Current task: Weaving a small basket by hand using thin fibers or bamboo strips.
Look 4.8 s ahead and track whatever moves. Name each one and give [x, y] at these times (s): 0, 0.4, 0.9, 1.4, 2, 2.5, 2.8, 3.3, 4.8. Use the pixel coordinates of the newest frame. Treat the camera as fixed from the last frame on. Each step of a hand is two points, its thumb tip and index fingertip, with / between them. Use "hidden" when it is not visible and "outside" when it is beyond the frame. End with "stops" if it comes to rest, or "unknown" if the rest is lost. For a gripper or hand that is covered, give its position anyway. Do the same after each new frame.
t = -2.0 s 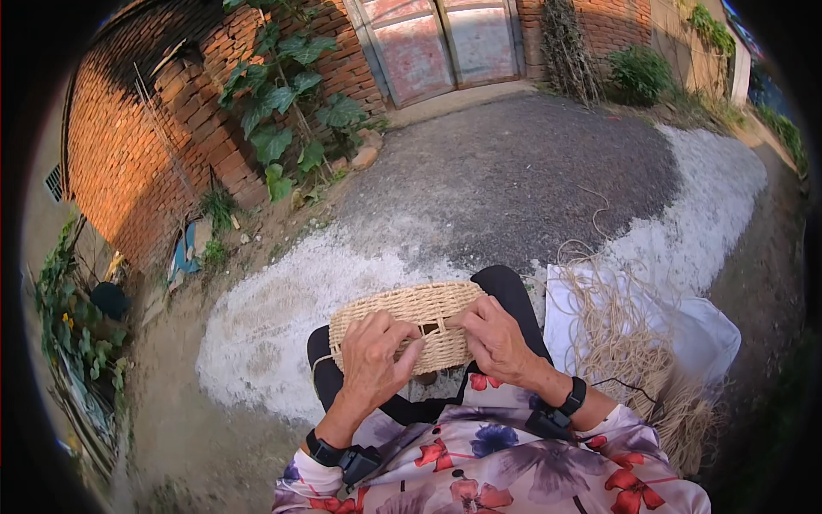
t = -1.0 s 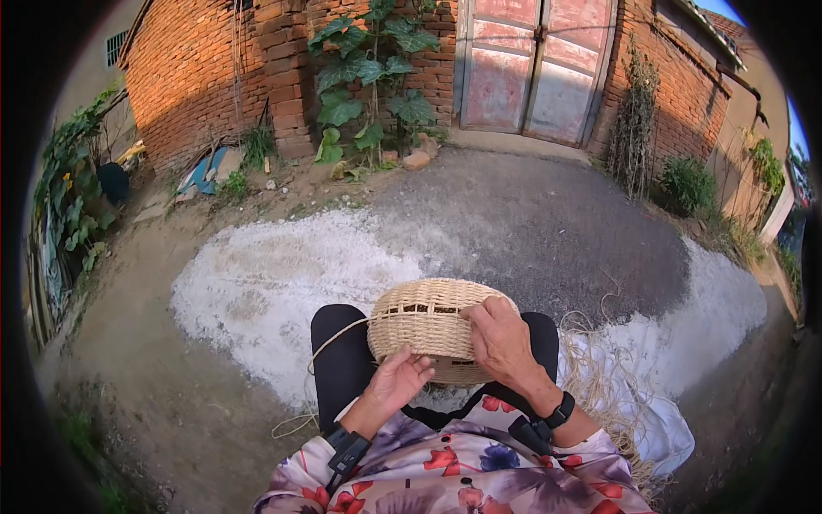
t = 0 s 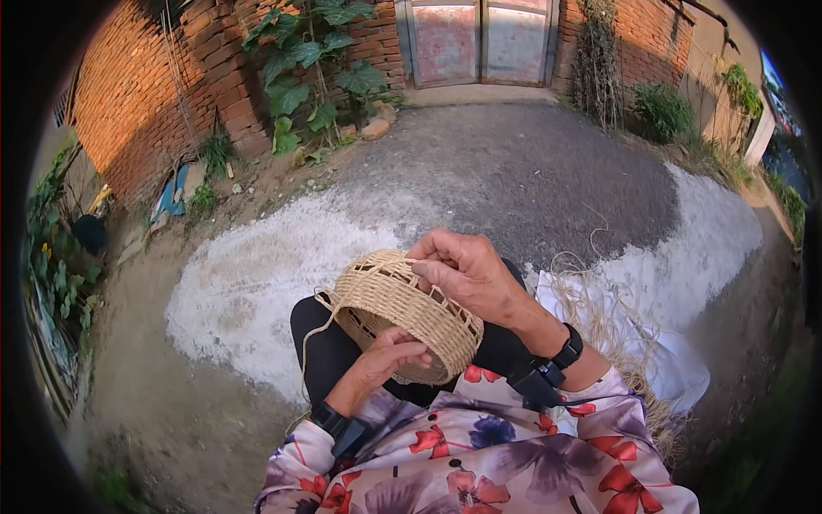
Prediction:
long straw weaving cord: [315, 330] [381, 326] [407, 366] [402, 366] [397, 370] [401, 364] [400, 366] [401, 366] [395, 374]
left hand: [418, 342]/[427, 339] [426, 313]/[433, 305] [422, 318]/[429, 303] [416, 304]/[427, 295] [401, 289]/[419, 281] [415, 293]/[428, 283] [412, 293]/[426, 283] [414, 293]/[425, 280] [391, 302]/[407, 286]
right hand: [422, 267]/[423, 271] [459, 299]/[464, 303] [456, 304]/[465, 303] [450, 300]/[454, 297] [417, 235]/[421, 238] [434, 284]/[442, 279] [423, 278]/[431, 269] [425, 273]/[420, 258] [410, 293]/[405, 283]

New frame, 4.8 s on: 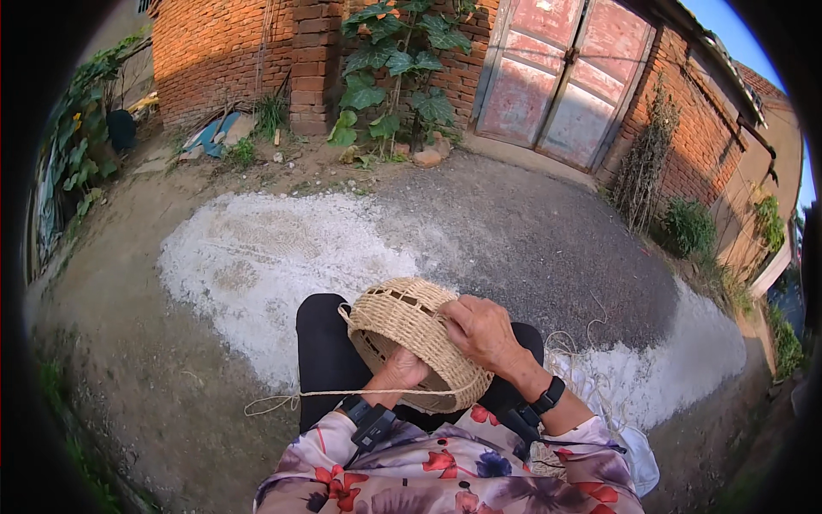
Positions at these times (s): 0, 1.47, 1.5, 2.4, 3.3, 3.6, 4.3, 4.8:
small woven straw basket: [419, 342] [422, 334] [421, 334] [422, 336] [419, 332] [424, 336] [438, 335] [429, 343]
long straw weaving cord: [398, 391] [413, 382] [413, 382] [402, 395] [399, 409] [403, 400] [410, 393] [411, 403]
left hand: [421, 325]/[437, 315] [408, 328]/[421, 309] [408, 329]/[421, 311] [396, 340]/[406, 314] [414, 347]/[426, 329] [415, 346]/[428, 345] [458, 322]/[453, 326] [445, 295]/[449, 310]
right hand: [451, 322]/[450, 312] [452, 309]/[458, 308] [453, 310]/[459, 309] [467, 369]/[475, 378] [456, 339]/[463, 337] [458, 294]/[462, 316] [492, 281]/[482, 270] [455, 315]/[454, 296]

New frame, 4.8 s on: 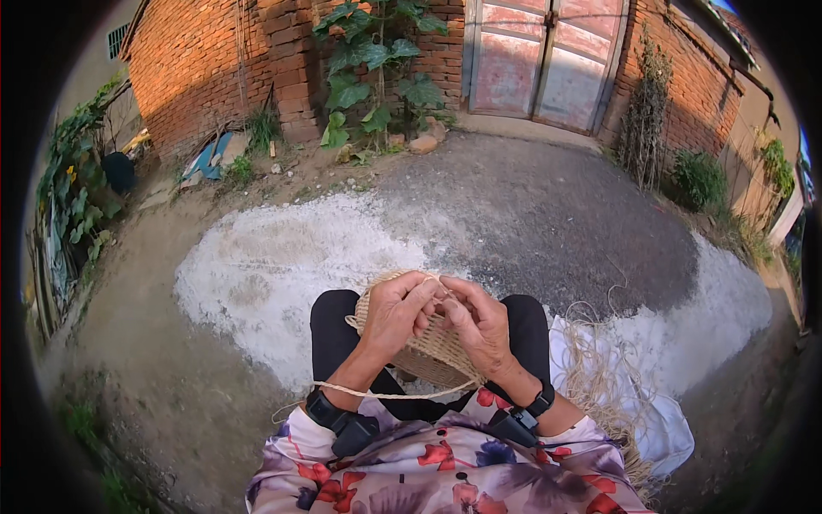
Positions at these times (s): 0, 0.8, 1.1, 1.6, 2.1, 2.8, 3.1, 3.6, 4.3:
small woven straw basket: [424, 334] [422, 325] [428, 323] [435, 324] [430, 325] [428, 328] [435, 330] [446, 325] [446, 326]
long straw weaving cord: [411, 397] [411, 408] [411, 401] [447, 391] [414, 374] [409, 379] [422, 377] [458, 358] [512, 365]
left hand: [434, 284]/[441, 298] [428, 319]/[444, 309] [415, 316]/[433, 305] [412, 310]/[436, 300] [418, 308]/[441, 302] [431, 432]/[428, 436] [428, 303]/[419, 297] [416, 276]/[407, 291] [403, 249]/[398, 255]
right hand: [447, 302]/[443, 284] [452, 311]/[453, 306] [457, 396]/[457, 382] [638, 356]/[631, 366] [475, 313]/[481, 301] [436, 283]/[437, 287] [448, 306]/[453, 294] [514, 365]/[518, 362] [587, 384]/[582, 390]

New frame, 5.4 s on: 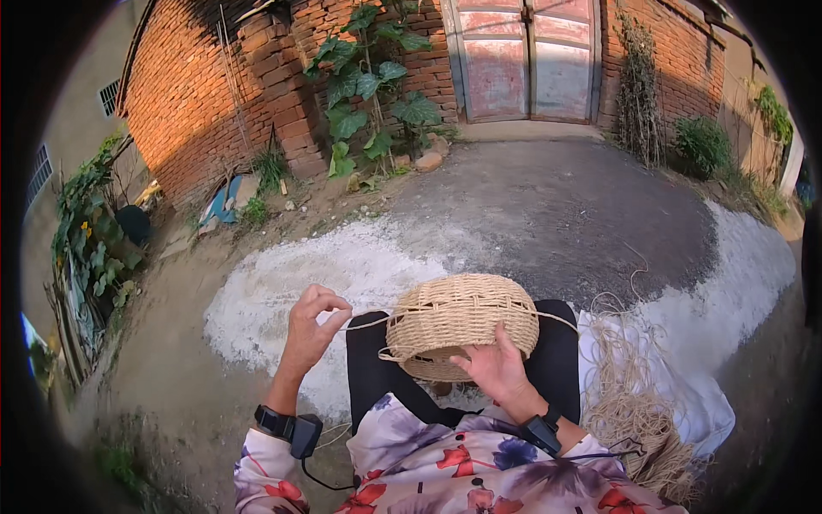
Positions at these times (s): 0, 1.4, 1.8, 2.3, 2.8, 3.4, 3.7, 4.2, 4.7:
long straw weaving cord: [372, 323] [393, 315] [353, 329] [420, 312] [417, 311] [364, 358] [376, 353] [404, 319] [408, 324]
left hand: [351, 322]/[349, 306] [372, 318]/[368, 318] [274, 340]/[270, 331] [408, 317]/[401, 315] [398, 317]/[394, 320] [195, 400]/[193, 400] [370, 332]/[367, 324] [399, 327]/[395, 326] [396, 332]/[393, 333]
right hand: [503, 322]/[469, 316] [507, 324]/[475, 320] [508, 322]/[475, 319] [510, 324]/[477, 321] [580, 347]/[580, 338] [582, 363]/[581, 366] [474, 389]/[472, 385] [505, 314]/[498, 301] [470, 324]/[471, 311]

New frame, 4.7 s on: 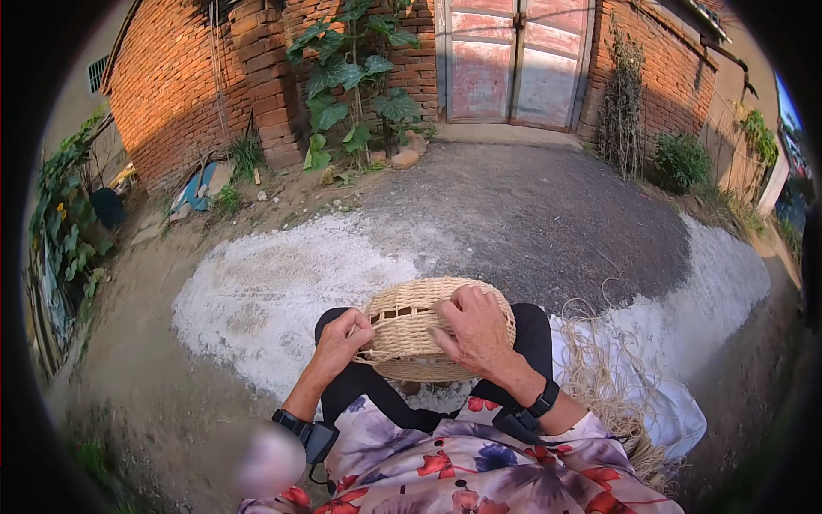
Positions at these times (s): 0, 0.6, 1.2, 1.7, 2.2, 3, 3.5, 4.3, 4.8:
long straw weaving cord: [381, 324] [378, 329] [383, 337] [373, 342] [352, 370] [372, 353] [317, 293] [389, 418] [391, 411]
left hand: [370, 332]/[366, 333] [379, 375]/[362, 341] [392, 364]/[373, 362] [354, 331]/[363, 337] [340, 319]/[344, 315] [389, 318]/[382, 312] [384, 332]/[383, 329] [375, 334]/[373, 337] [382, 332]/[373, 334]
right hand: [447, 326]/[448, 313] [479, 359]/[498, 318] [481, 357]/[489, 317] [468, 395]/[471, 390] [447, 369]/[434, 356] [452, 367]/[443, 353] [450, 375]/[433, 361] [449, 362]/[427, 348] [452, 365]/[432, 348]

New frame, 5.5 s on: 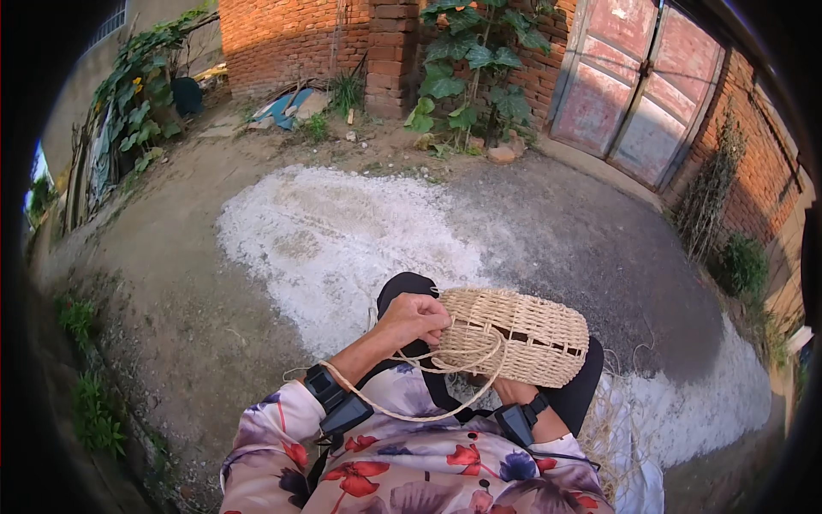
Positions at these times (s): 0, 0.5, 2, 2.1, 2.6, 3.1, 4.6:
long straw weaving cord: [430, 418] [428, 417] [469, 394] [469, 396] [470, 397] [477, 371] [424, 269]
left hand: [448, 319]/[446, 320] [443, 323]/[438, 323] [434, 321]/[438, 322] [433, 324]/[436, 326] [439, 325]/[439, 326] [472, 308]/[465, 309] [394, 262]/[388, 263]
right hand: [487, 375]/[478, 349] [482, 371]/[475, 348] [484, 374]/[477, 352] [484, 374]/[477, 351] [484, 378]/[479, 353] [517, 342]/[502, 327] [622, 368]/[607, 366]

